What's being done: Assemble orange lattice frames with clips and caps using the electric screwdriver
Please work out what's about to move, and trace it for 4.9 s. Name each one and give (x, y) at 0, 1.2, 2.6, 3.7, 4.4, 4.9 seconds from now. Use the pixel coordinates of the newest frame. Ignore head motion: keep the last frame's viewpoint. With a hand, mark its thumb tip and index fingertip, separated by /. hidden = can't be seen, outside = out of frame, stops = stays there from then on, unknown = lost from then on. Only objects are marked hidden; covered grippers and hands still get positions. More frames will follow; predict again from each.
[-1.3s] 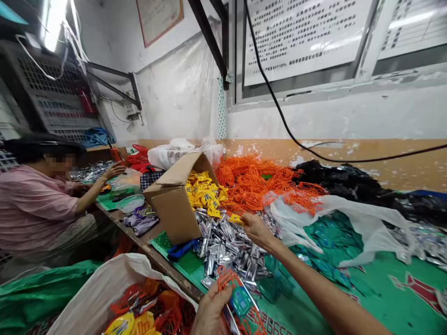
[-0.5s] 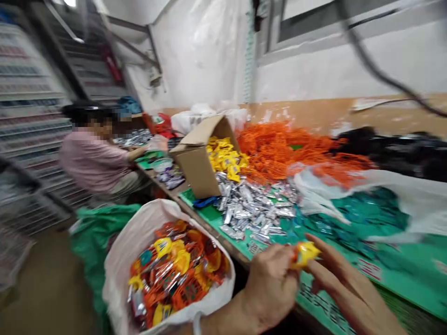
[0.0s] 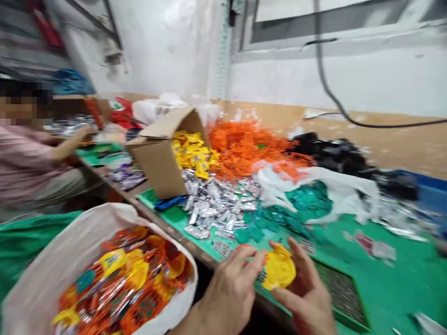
orange lattice frame with teal cap and silver clips: hidden (245, 262) (257, 331) (268, 326) (279, 334) outside
yellow plastic cap with blue stripes: (278, 268) (283, 283) (269, 282) (277, 285) (288, 297) (295, 301)
orange electric screwdriver: outside outside outside outside outside (445, 238)
left hand: (249, 279)/(271, 257) (277, 300)/(286, 280) (269, 273)/(268, 304) (287, 293)/(285, 306) (296, 305)/(297, 315) (305, 307)/(307, 321)
right hand: (276, 286)/(290, 243) (271, 314)/(281, 261) (269, 279)/(257, 258) outside (364, 224)/(376, 222) (355, 236)/(365, 234)

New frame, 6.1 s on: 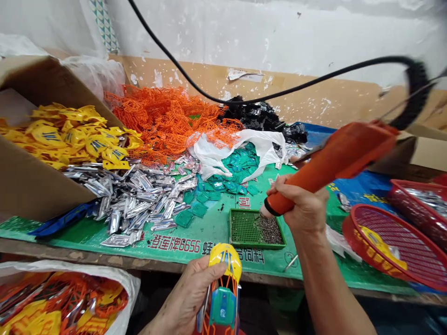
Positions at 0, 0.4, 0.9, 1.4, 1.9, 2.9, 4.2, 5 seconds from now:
orange electric screwdriver: (328, 165) (318, 198) (305, 201) (306, 204) (317, 215) (303, 169) (302, 170) (334, 214)
left hand: (234, 261)/(235, 271) (235, 262)/(238, 274) (234, 263)/(239, 270) (235, 264)/(240, 270) (236, 268)/(238, 273) (231, 256)/(234, 261) stops
right hand: (278, 184)/(285, 184) (257, 217)/(273, 181) (246, 223)/(262, 187) (244, 227)/(262, 191) (242, 235)/(256, 207) (267, 183)/(273, 182) (266, 183)/(273, 181) (272, 232)/(294, 197)

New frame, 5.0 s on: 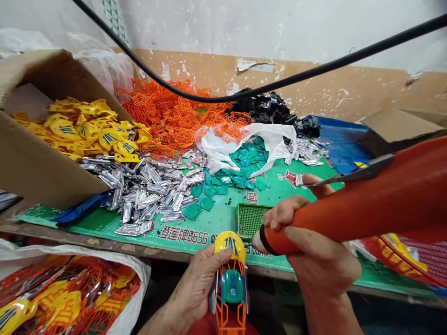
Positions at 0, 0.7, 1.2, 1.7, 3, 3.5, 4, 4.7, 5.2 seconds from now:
orange lattice frame with teal cap and silver clips: (231, 289) (231, 290) (233, 293) (233, 293) (232, 292) (234, 294) (238, 295) stops
yellow plastic cap with blue stripes: (230, 247) (230, 247) (230, 249) (229, 248) (232, 250) (236, 254) (238, 252) (235, 252) (234, 252)
orange electric screwdriver: (363, 207) (350, 212) (347, 216) (358, 220) (319, 166) (321, 166) (359, 198) (337, 207) (339, 219)
left hand: (238, 250)/(239, 254) (238, 249)/(239, 250) (239, 251)/(239, 254) (238, 252)/(239, 253) (240, 253)/(242, 262) (238, 256)/(243, 263) (240, 264)/(248, 257) stops
right hand: (285, 226)/(310, 191) (271, 233)/(294, 187) (265, 235)/(287, 196) (264, 239)/(287, 199) (278, 180)/(285, 177) (279, 179)/(287, 177) (296, 209)/(316, 191) (263, 232)/(283, 190) (258, 239)/(280, 195)

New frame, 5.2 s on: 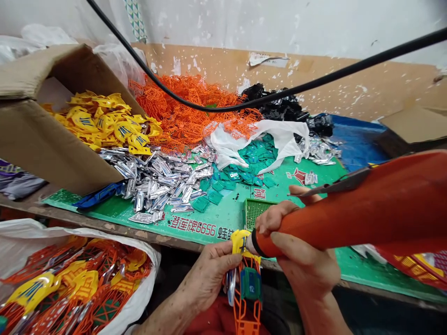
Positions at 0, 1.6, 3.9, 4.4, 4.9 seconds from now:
orange lattice frame with teal cap and silver clips: (248, 286) (206, 283) hidden hidden hidden
orange lattice frame: hidden hidden hidden (239, 125) (227, 153)
left hand: (251, 257)/(258, 250) (225, 267)/(232, 264) unknown
right hand: (271, 229)/(294, 189) (238, 250)/(228, 226) (170, 193)/(161, 190) (240, 135)/(244, 130) unknown

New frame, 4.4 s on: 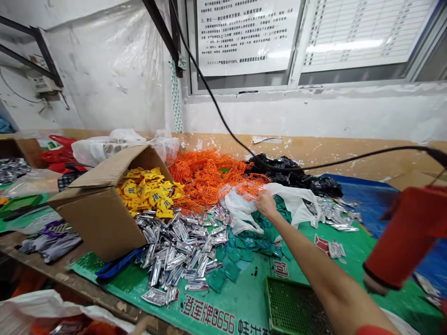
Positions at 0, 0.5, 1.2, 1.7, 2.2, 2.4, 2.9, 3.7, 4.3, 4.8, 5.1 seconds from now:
orange lattice frame: (251, 190) (244, 219) outside (199, 332) (208, 320) (215, 301) (228, 296) (230, 332) (240, 330) (242, 333) outside
teal translucent cap: hidden hidden hidden (222, 276) (224, 306) (230, 299) (238, 306) (242, 326) (254, 326) (251, 334) (253, 334)

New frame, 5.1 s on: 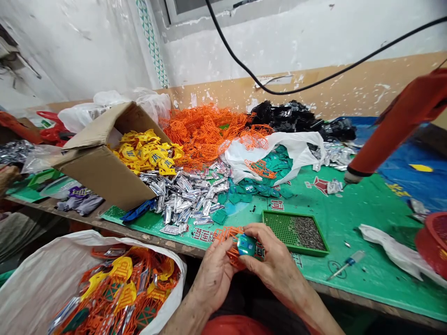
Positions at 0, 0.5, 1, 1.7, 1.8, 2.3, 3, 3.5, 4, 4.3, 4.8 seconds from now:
orange electric screwdriver: (395, 126) (395, 126) (395, 126) (421, 105) (402, 111) (360, 133) (350, 172) (349, 174) (370, 170) (313, 190) (288, 188)
orange lattice frame: (237, 246) (242, 247) (238, 245) (251, 260) (254, 264) (262, 267) (267, 266) (267, 265) (266, 264) stops
teal translucent cap: (246, 246) (250, 247) (248, 246) (254, 257) (256, 262) (264, 262) (268, 262) (268, 261) (267, 259) (265, 259) (264, 257)
left hand: (236, 237)/(240, 233) (239, 239)/(244, 234) (250, 251)/(246, 232) (257, 258)/(254, 237) (260, 262)/(258, 242) (268, 263)/(265, 247) (271, 262)/(269, 247) stops
right hand: (247, 254)/(241, 240) (251, 257)/(248, 240) (250, 253)/(244, 239) (371, 144)/(402, 121) (354, 140)/(370, 124) (312, 164)/(319, 140) (309, 187)/(322, 178) (308, 189)/(321, 179) (328, 187)/(342, 169) (320, 213)/(332, 183) (305, 217)/(316, 185)

